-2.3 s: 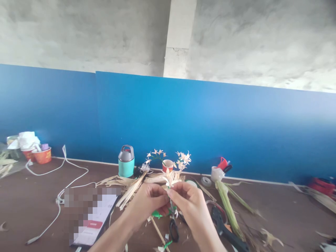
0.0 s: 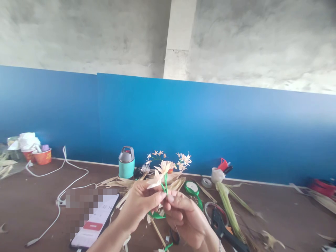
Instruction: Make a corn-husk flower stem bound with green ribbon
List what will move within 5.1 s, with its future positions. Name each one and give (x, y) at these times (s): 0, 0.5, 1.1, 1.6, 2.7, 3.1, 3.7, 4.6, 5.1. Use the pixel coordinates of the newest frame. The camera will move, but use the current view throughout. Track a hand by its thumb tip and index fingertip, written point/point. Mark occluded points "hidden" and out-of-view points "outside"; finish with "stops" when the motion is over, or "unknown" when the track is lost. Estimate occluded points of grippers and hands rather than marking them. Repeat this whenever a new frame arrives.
green ribbon: (158, 215) (162, 215) (165, 214) (165, 213) (157, 213) (159, 214) (161, 213) (161, 213) (158, 211)
left hand: (167, 193)/(166, 203) (166, 191)/(167, 197) (166, 194)/(169, 200) (164, 193)/(166, 198) (168, 188)/(167, 197) (168, 186)/(169, 194) (165, 189)/(167, 193) (163, 188)/(164, 190) (166, 189)/(167, 198)
right hand: (168, 196)/(170, 206) (168, 190)/(169, 196) (168, 193)/(167, 196) (166, 191)/(167, 197) (168, 195)/(168, 197) (169, 187)/(172, 197) (171, 191)/(169, 199) (168, 191)/(166, 197) (170, 194)/(170, 199)

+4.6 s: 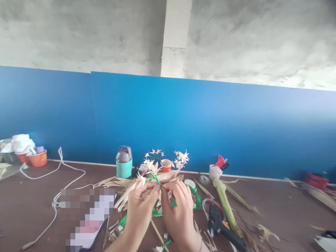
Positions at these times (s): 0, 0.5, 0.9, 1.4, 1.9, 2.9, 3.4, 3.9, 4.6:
corn-husk flower sprig on wire stem: (155, 176) (157, 177) (157, 177) (156, 176) (154, 177) (167, 188) (168, 186) (166, 180) (166, 179)
green ribbon: (158, 211) (154, 210) (152, 210) (156, 211) (156, 212) (156, 219) (157, 217) (163, 212) (159, 211)
left hand: (160, 186)/(161, 189) (163, 187)/(164, 196) (161, 187)/(159, 193) (161, 184)/(160, 193) (162, 187)/(161, 195) (168, 202)/(166, 208) (166, 201)/(166, 210) (166, 192)/(167, 199) (167, 191)/(163, 199)
right hand: (165, 189)/(162, 195) (166, 193)/(166, 197) (166, 195)/(163, 196) (164, 188)/(165, 195) (166, 192)/(159, 193) (168, 196)/(167, 198) (166, 194)/(168, 199) (166, 186)/(167, 191) (166, 184)/(168, 188)

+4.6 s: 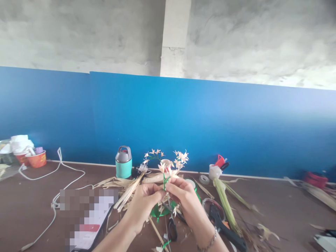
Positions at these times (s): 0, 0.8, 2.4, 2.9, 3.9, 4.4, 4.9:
corn-husk flower sprig on wire stem: (165, 179) (164, 179) (176, 197) (172, 190) (173, 190) (157, 173) (159, 174)
green ribbon: (159, 211) (159, 210) (159, 224) (160, 215) (160, 220) (155, 206) (154, 208)
left hand: (167, 191)/(163, 199) (165, 190)/(161, 199) (174, 208)/(170, 210) (172, 199)/(169, 206) (176, 202)/(170, 207) (162, 182)/(161, 186) (163, 184)/(164, 188)

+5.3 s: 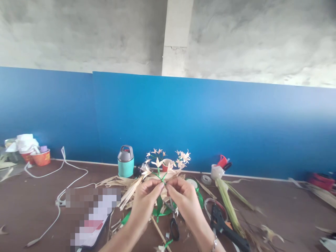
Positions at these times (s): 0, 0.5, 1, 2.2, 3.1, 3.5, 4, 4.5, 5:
corn-husk flower sprig on wire stem: (161, 176) (158, 175) (159, 177) (157, 177) (156, 176) (154, 176) (155, 177) (161, 175) (171, 187)
green ribbon: (159, 206) (157, 207) (159, 210) (159, 223) (159, 224) (159, 222) (158, 220) (155, 217) (152, 231)
left hand: (165, 184)/(166, 187) (162, 183)/(163, 190) (165, 185)/(164, 194) (165, 183)/(163, 194) (165, 185)/(164, 189) (164, 185)/(163, 195) (162, 184)/(162, 193) (166, 183)/(163, 196) (168, 195)/(162, 203)
right hand: (167, 186)/(167, 191) (169, 186)/(166, 190) (170, 188)/(166, 190) (169, 189)/(164, 193) (169, 190)/(166, 195) (169, 191)/(164, 195) (166, 191)/(162, 196) (168, 184)/(164, 185) (172, 195)/(166, 198)

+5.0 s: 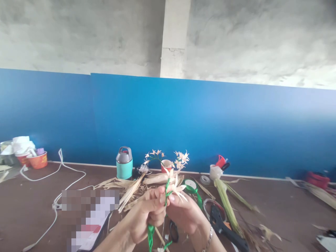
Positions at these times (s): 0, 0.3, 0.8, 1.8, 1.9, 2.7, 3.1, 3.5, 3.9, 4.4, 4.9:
corn-husk flower sprig on wire stem: (170, 188) (171, 191) (171, 189) (166, 180) (166, 180) (166, 181) (166, 181) (166, 181) (165, 181) stops
green ribbon: (151, 233) (150, 236) (143, 226) (159, 213) (159, 213) (165, 213) (161, 215) (158, 216) (161, 213) (162, 213) (165, 213)
left hand: (166, 197)/(161, 205) (170, 202)/(167, 212) (168, 201)/(162, 206) (163, 190)/(160, 199) (164, 190)/(162, 198) (158, 190)/(162, 191) (165, 192)/(167, 202) (168, 193)/(167, 203) (163, 195)/(165, 198) (163, 190)/(163, 205) (163, 189)/(164, 196)
right hand: (170, 196)/(164, 199) (170, 200)/(171, 208) (170, 197)/(170, 204) (163, 184)/(169, 193) (163, 184)/(168, 193) (168, 187)/(169, 184) (168, 190)/(165, 190) (168, 191)/(166, 193) (168, 188)/(169, 196) (167, 189)/(172, 196) (167, 187)/(173, 195)

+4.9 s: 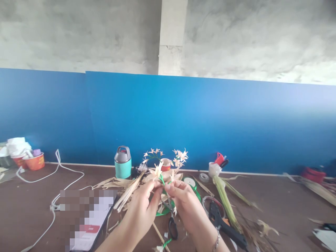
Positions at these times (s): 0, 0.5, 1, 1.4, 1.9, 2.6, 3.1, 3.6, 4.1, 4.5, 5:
corn-husk flower sprig on wire stem: (162, 178) (159, 180) (158, 180) (159, 179) (160, 179) (162, 179) (162, 183) (168, 195) (168, 199) (168, 199) (164, 185)
green ribbon: (163, 211) (160, 212) (158, 211) (159, 212) (157, 213) (159, 212) (163, 214) (161, 226) (162, 228) (165, 229) (165, 210)
left hand: (161, 188)/(162, 194) (163, 187)/(166, 195) (162, 186)/(165, 192) (161, 194)/(164, 198) (161, 193)/(159, 199) (166, 193)/(162, 196) (163, 199)/(158, 198) (164, 211)/(164, 207) (165, 215)/(164, 217) (164, 214)/(165, 218) (161, 200)/(158, 205)
right hand: (166, 185)/(171, 193) (163, 186)/(165, 195) (161, 187)/(167, 195) (162, 188)/(169, 196) (161, 188)/(168, 195) (161, 185)/(163, 191) (164, 192)/(159, 192) (165, 206)/(163, 205) (166, 208)/(165, 211) (167, 208)/(165, 214) (161, 194)/(164, 197)

